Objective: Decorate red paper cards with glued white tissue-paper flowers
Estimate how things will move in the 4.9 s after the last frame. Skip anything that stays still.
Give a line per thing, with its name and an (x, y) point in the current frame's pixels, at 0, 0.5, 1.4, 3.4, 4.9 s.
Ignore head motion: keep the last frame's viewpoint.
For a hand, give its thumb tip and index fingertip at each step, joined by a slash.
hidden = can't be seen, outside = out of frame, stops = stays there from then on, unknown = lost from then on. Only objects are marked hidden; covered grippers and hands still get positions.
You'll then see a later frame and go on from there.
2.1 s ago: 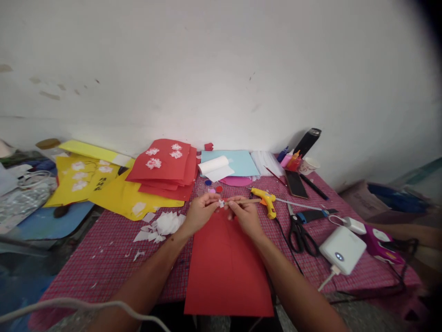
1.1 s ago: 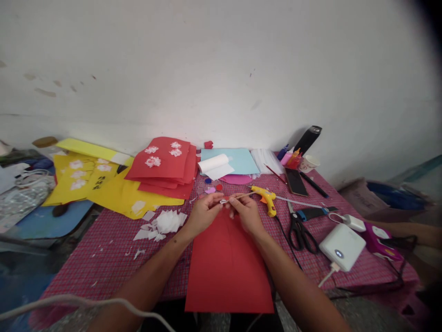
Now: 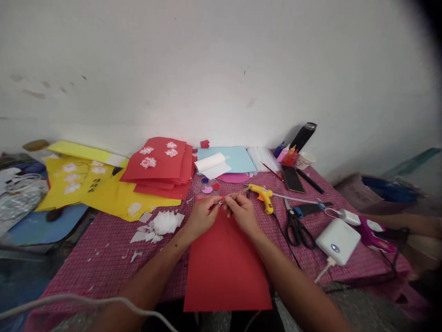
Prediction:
thin wooden-handled craft tool: (239, 194) (245, 188) (240, 196) (232, 201) (250, 198)
left hand: (219, 205)/(226, 200) (221, 205)/(222, 195) (216, 205)/(221, 196) (217, 208)/(222, 205) (184, 181)/(185, 178)
right hand: (227, 198)/(226, 204) (239, 195)/(236, 194) (233, 204)/(233, 205) (233, 208)/(229, 209) (246, 194)/(237, 196)

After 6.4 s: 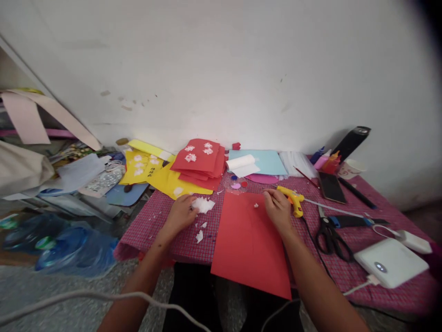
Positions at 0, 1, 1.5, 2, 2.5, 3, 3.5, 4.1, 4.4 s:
thin wooden-handled craft tool: (275, 202) (276, 209) (265, 209) (254, 218) (254, 217) (259, 212) (257, 213) (252, 212) (252, 212)
small white tissue piece: hidden (211, 205) (233, 205) (235, 209) (237, 211) (239, 206) (237, 207) (231, 203) (231, 203)
left hand: (196, 208)/(198, 201) (210, 200)/(206, 200) (235, 201)/(234, 199) (237, 204)/(235, 201) (236, 205)/(237, 203) (226, 207)/(231, 204) (240, 210)/(242, 209) (236, 205)/(237, 204) (234, 204)/(235, 203)
right hand: (267, 194)/(263, 194) (260, 199)/(256, 197) (250, 206)/(248, 208) (243, 211)/(240, 208) (243, 210)/(242, 210) (248, 206)/(248, 207) (246, 209)/(245, 209) (245, 209)/(238, 207) (244, 209)/(238, 208)

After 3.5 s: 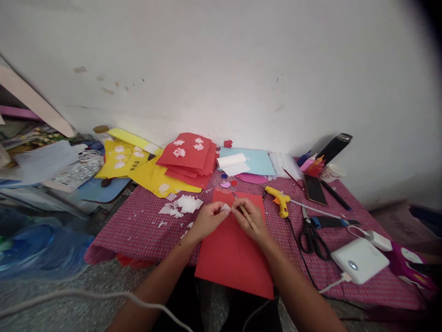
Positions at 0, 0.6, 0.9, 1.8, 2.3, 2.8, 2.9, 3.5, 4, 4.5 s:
thin wooden-handled craft tool: (246, 214) (241, 213) (241, 213) (239, 211) (243, 210) (247, 204) (247, 201) (248, 200) (257, 196) (262, 195)
small white tissue piece: (226, 207) (220, 203) (219, 203) (223, 208) (225, 209) (227, 209) (227, 209) (230, 209) (224, 208) (222, 199)
left hand: (228, 211)/(230, 209) (225, 205)/(226, 204) (223, 205)/(224, 203) (228, 210)/(231, 206) (226, 211)/(232, 210) (229, 212)/(234, 208) (228, 212)/(234, 208) (229, 211)/(234, 213) (226, 207)/(228, 206) (223, 202)/(227, 198)
right hand: (235, 210)/(234, 209) (234, 210)/(226, 207) (233, 210)/(227, 208) (229, 210)/(224, 209) (230, 210)/(227, 210) (232, 207)/(230, 207) (232, 207)/(230, 208) (234, 204)/(234, 210) (253, 194)/(251, 199) (256, 193)/(253, 196)

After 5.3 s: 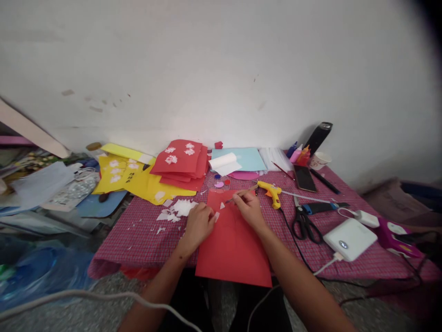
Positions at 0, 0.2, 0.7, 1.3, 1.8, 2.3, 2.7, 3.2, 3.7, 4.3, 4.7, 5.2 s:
small white tissue piece: (216, 216) (217, 210) (217, 208) (217, 208) (218, 207) (219, 209) (222, 208) (221, 209) (222, 205) (217, 204) hidden hidden
left hand: (215, 215)/(212, 219) (216, 210)/(214, 213) (216, 207)/(216, 202) (216, 210)/(217, 204) (216, 208)/(217, 208) (218, 210)/(219, 210) (219, 211)/(220, 211) (219, 211)/(221, 211) (219, 210)/(219, 211) (218, 204)/(219, 205) (215, 206)/(218, 203) (222, 203)/(226, 200)
right hand: (235, 196)/(235, 201) (235, 197)/(235, 201) (228, 202)/(226, 208) (228, 200)/(227, 206) (225, 203)/(225, 203) (225, 205)/(224, 204) (224, 202)/(224, 206) (222, 203)/(224, 210) (227, 199)/(227, 206) (240, 190)/(240, 198) stops

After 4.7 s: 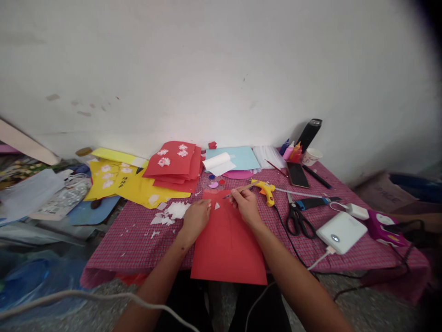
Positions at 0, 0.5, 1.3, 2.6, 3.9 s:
thin wooden-handled craft tool: (240, 191) (241, 190) (236, 203) (231, 203) (240, 199)
left hand: (209, 207)/(213, 204) (217, 204)/(220, 200) (218, 204)/(220, 204) (219, 207)/(222, 207) (217, 207)/(220, 204)
right hand: (233, 189)/(233, 198) (233, 189)/(233, 198) (223, 202)/(223, 201) (221, 204)/(223, 202) (227, 197)/(223, 204)

